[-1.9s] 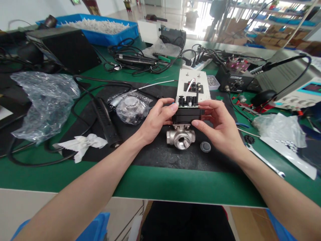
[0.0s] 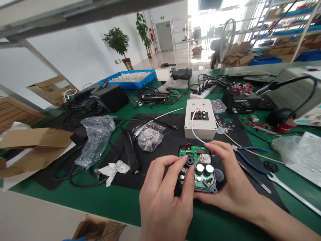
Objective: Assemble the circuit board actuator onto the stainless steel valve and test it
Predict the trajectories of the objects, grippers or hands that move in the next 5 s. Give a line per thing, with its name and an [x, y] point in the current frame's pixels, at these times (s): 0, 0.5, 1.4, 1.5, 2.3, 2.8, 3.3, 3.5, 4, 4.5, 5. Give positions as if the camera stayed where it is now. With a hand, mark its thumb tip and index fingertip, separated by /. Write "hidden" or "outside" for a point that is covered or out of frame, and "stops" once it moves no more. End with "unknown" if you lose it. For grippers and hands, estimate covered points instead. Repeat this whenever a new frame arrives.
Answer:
thin metal hex key: hidden hidden hidden hidden [235, 163] [235, 182] [281, 192] [296, 214] outside outside outside
round translucent plastic cap: [219, 175] [219, 175] [219, 175] [219, 175] [219, 175] [228, 203] outside outside [240, 217] [222, 155] [222, 155]
left hand: [188, 169]/[188, 158] [188, 168]/[187, 159] [186, 175]/[185, 165] [186, 178]/[185, 166] [174, 198]/[172, 189] [176, 200]/[178, 199] outside outside [243, 235]/[253, 228] [261, 228]/[268, 210] outside
right hand: [194, 192]/[206, 147] [194, 189]/[206, 145] [196, 193]/[204, 147] [198, 196]/[205, 147] [243, 176]/[249, 179] [245, 180]/[247, 181] [301, 199]/[305, 205] outside outside outside outside

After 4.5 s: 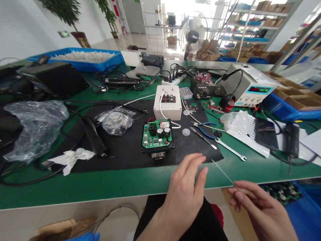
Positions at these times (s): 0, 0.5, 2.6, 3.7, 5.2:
thin metal hex key: [225, 175] [196, 187] [184, 169] [172, 143] [174, 146]
left hand: [202, 167]/[206, 156] [188, 178]/[194, 179] [165, 153]/[147, 119] [170, 152]/[147, 132] [168, 152]/[146, 131]
right hand: [235, 194]/[232, 185] [208, 197]/[207, 203] [196, 182]/[199, 185] [180, 150]/[185, 156] [183, 156]/[183, 157]

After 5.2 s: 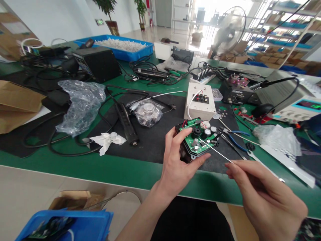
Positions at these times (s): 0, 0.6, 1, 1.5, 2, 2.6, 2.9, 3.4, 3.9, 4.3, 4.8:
thin metal hex key: [217, 152] [214, 150] [216, 153] [214, 148] [213, 148] [213, 150] [236, 155] [225, 159] hidden hidden hidden
left hand: [206, 156]/[189, 130] [203, 155]/[187, 129] [204, 155]/[188, 129] [203, 155]/[186, 129] [205, 156]/[189, 132] [207, 157]/[190, 134] [204, 159]/[191, 133] [194, 142]/[192, 132] [195, 136]/[194, 132] stops
right hand: [230, 166]/[229, 166] [226, 160]/[223, 166] [224, 165]/[225, 173] [230, 156]/[230, 168] [227, 158]/[230, 173] [225, 163]/[224, 164] [246, 174]/[246, 172] [233, 170]/[236, 161] [200, 156]/[207, 118] stops

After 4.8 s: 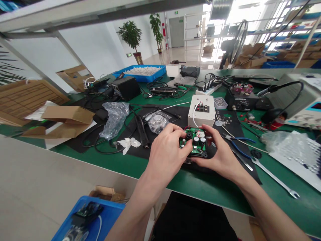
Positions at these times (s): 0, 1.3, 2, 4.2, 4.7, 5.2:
right hand: [193, 157]/[201, 126] [193, 158]/[202, 128] [193, 159]/[202, 128] outside [263, 170]/[260, 169] [252, 170]/[249, 169]

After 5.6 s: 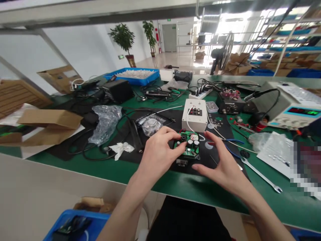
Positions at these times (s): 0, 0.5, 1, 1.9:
right hand: [196, 164]/[206, 134] [189, 160]/[198, 131] stops

